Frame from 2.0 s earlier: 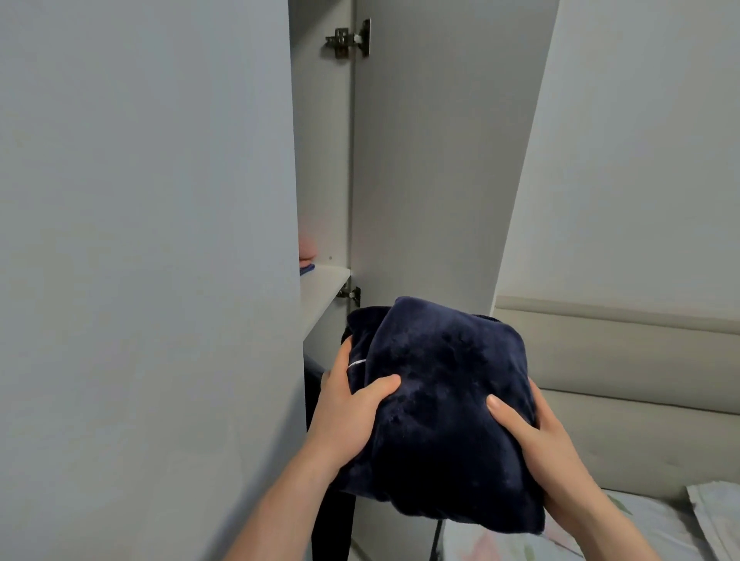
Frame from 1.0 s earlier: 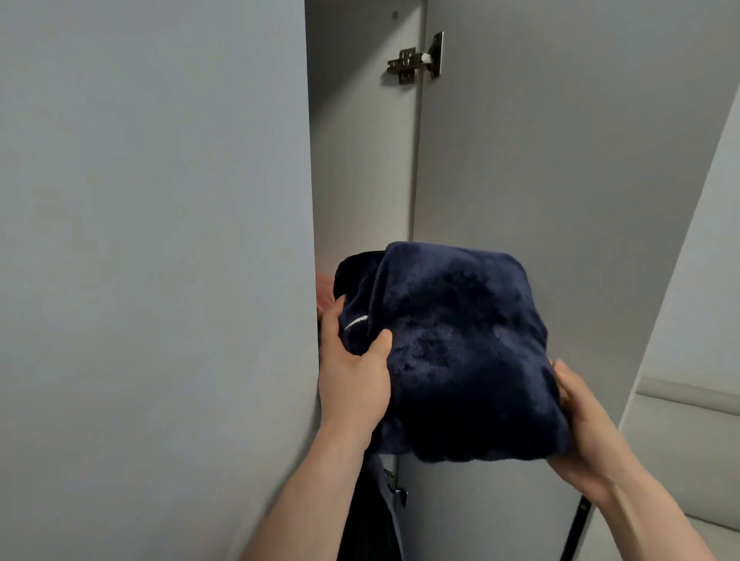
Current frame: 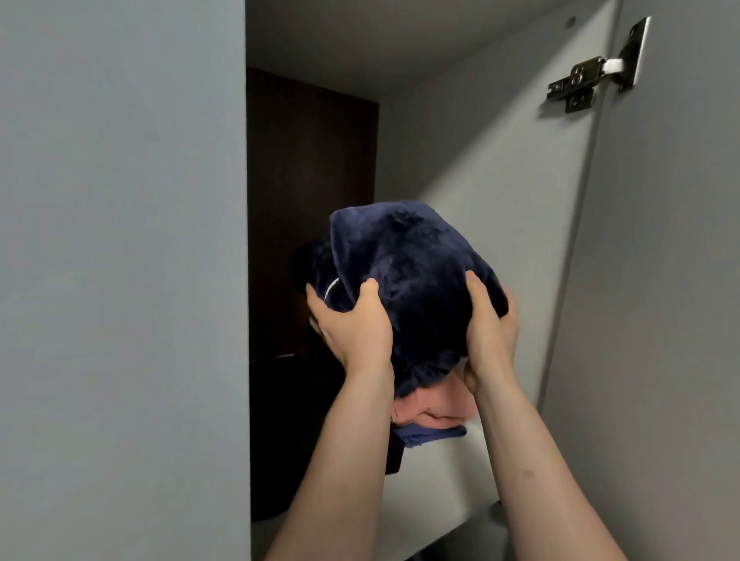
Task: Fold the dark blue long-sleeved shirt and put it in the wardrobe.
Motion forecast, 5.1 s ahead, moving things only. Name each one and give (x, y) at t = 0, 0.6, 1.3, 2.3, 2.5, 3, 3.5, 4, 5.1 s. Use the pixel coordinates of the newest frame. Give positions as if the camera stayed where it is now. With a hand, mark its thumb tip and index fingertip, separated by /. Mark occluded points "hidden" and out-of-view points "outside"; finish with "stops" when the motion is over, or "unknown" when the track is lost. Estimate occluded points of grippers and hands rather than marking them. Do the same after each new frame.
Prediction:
dark blue fleece shirt: (410, 289) (403, 316) (394, 324) (389, 324) (386, 324) (377, 341) (377, 341) (377, 341) hidden
left hand: (370, 276)/(305, 283) (369, 308)/(319, 318) (370, 316)/(319, 326) (369, 350)/(355, 322) (387, 379)/(376, 342) (390, 499)/(395, 436) outside outside unknown
right hand: (465, 271)/(478, 273) (446, 314)/(459, 324) (417, 269)/(409, 250) (426, 299)/(419, 291) (442, 307)/(434, 294) (490, 447)/(481, 413) outside unknown

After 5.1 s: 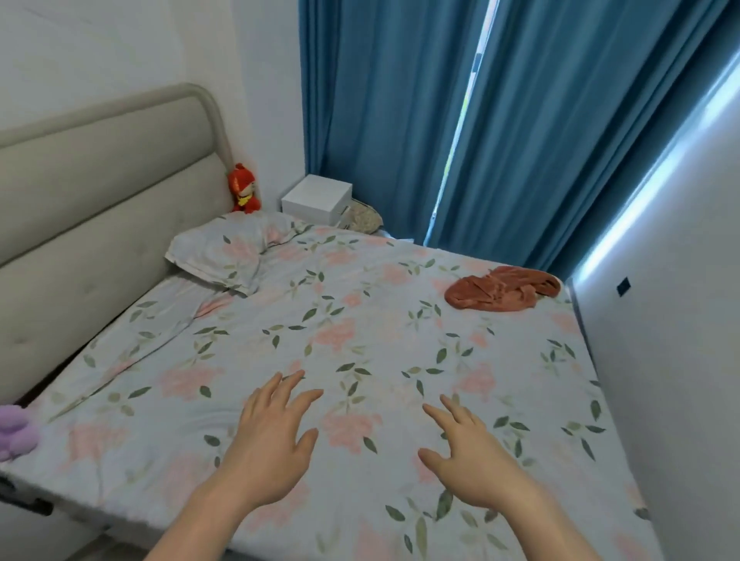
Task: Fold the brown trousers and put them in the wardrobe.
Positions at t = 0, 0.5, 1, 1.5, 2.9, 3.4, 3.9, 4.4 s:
left hand: (317, 416)/(322, 378) (559, 474)/(567, 436) outside outside (736, 393)/(700, 368) (719, 386)/(691, 365) (658, 309)/(635, 297) (648, 307)/(624, 296)
right hand: (419, 443)/(425, 396) outside/(706, 525) outside outside outside/(717, 357) (734, 379)/(699, 357) (671, 308)/(644, 298) (666, 299)/(641, 289)

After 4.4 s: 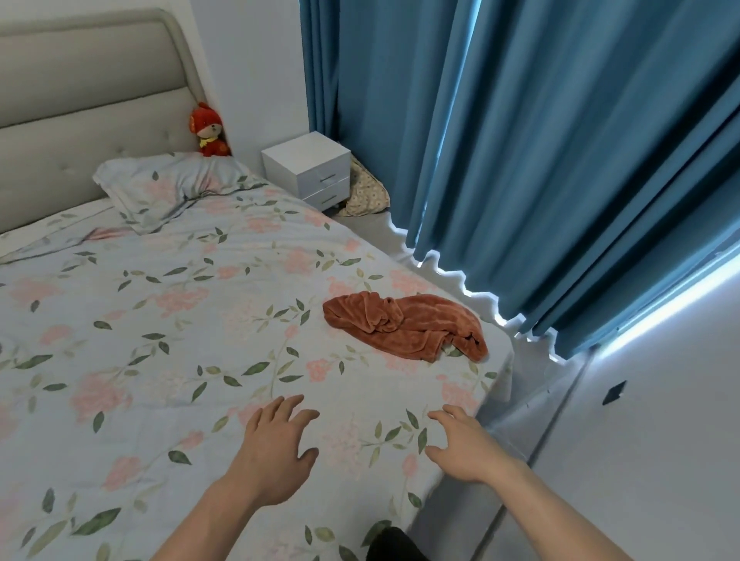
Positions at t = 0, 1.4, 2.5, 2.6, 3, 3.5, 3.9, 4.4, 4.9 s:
brown fleece trousers: (407, 325) (409, 317) (474, 337) (470, 339) (366, 370) (305, 355) (335, 461) (252, 513) outside
left hand: (319, 442)/(319, 404) (419, 332)/(405, 319) (442, 338)/(440, 331) (412, 338)/(416, 341) (387, 248)/(398, 262) (250, 220)/(251, 229) outside/(270, 533) outside outside
right hand: (428, 446)/(429, 409) (460, 327)/(458, 324) (492, 281)/(497, 275) (506, 276)/(508, 270) (461, 344)/(452, 320) (324, 398)/(320, 390) (243, 394)/(250, 405) (199, 510)/(198, 499) outside

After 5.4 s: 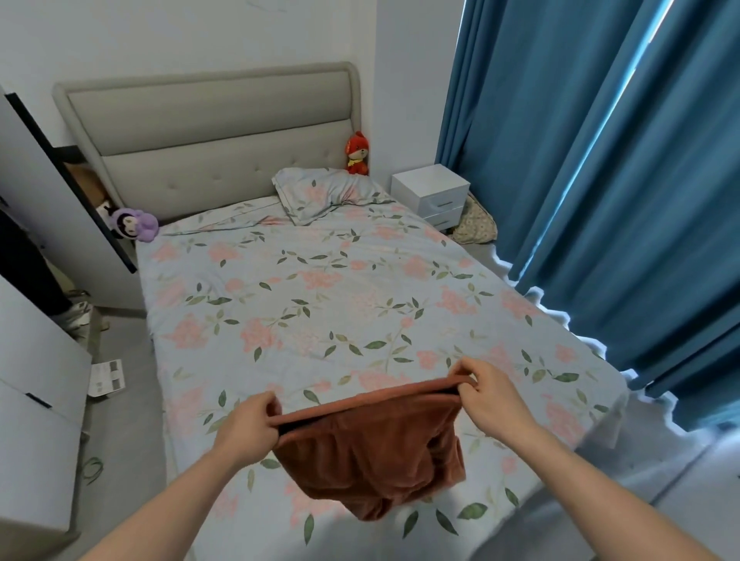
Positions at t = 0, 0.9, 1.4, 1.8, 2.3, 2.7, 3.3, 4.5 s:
brown fleece trousers: (372, 445) (403, 191) (375, 171) (370, 346) (364, 401) (363, 404) (370, 392) (383, 381)
left hand: (265, 436)/(275, 422) (325, 62)/(325, 71) (318, 116)/(308, 125) (331, 368)/(325, 370) (339, 495)/(336, 490) (340, 506)/(317, 494) (368, 446)/(367, 436) (348, 397)/(351, 389)
right hand: (467, 385)/(450, 388) (505, 87)/(498, 102) (469, 133)/(467, 144) (437, 357)/(439, 362) (441, 469)/(432, 467) (416, 484)/(411, 472) (424, 463)/(421, 463) (379, 390)/(385, 379)

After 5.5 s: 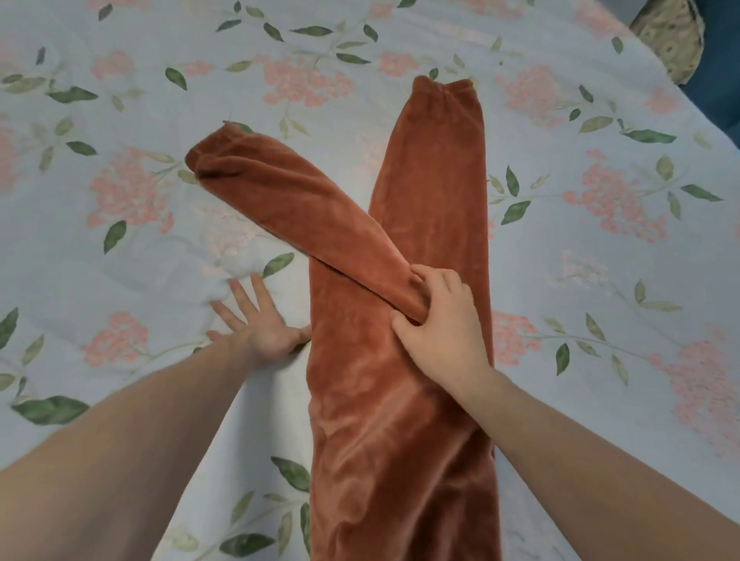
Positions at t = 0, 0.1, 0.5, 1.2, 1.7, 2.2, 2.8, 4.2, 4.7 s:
brown fleece trousers: (393, 341) (390, 333) (386, 299) (406, 286) (403, 251) (422, 266) (417, 266) (418, 391) (411, 404)
left hand: (323, 324)/(253, 277) (320, 327)/(252, 274) (319, 329)/(247, 276) (347, 250)/(241, 264) (347, 251)/(235, 261) (352, 250)/(244, 262) (349, 244)/(246, 268) (394, 362)/(386, 343) (374, 382)/(383, 366)
right hand: (395, 310)/(411, 267) (359, 297)/(372, 250) (420, 199)/(417, 219) (392, 222)/(402, 176) (418, 115)/(412, 131) (451, 132)/(473, 148) (459, 98)/(464, 129) (497, 397)/(457, 386) (447, 413)/(421, 411)

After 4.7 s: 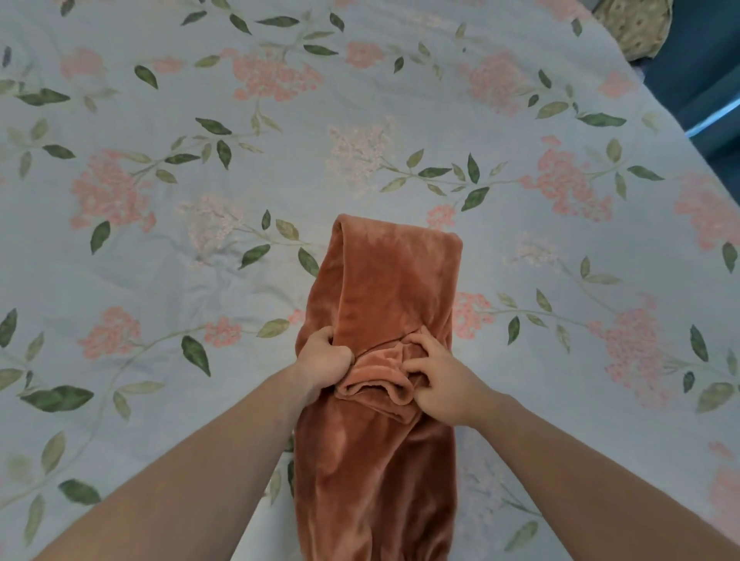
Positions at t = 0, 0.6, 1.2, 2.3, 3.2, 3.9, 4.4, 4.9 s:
brown fleece trousers: (379, 376) (381, 377) (379, 361) (386, 498) (373, 533) (379, 538) (345, 559) outside
left hand: (346, 359)/(354, 345) (376, 346)/(355, 334) (369, 273)/(321, 237) (335, 447)/(346, 404) outside (402, 486)/(370, 420) (294, 505)/(272, 501) (323, 525)/(313, 499)
right hand: (410, 382)/(388, 381) (397, 371)/(409, 365) (412, 284)/(457, 267) (468, 464)/(460, 453) outside outside (408, 526)/(452, 504) (391, 543)/(416, 517)

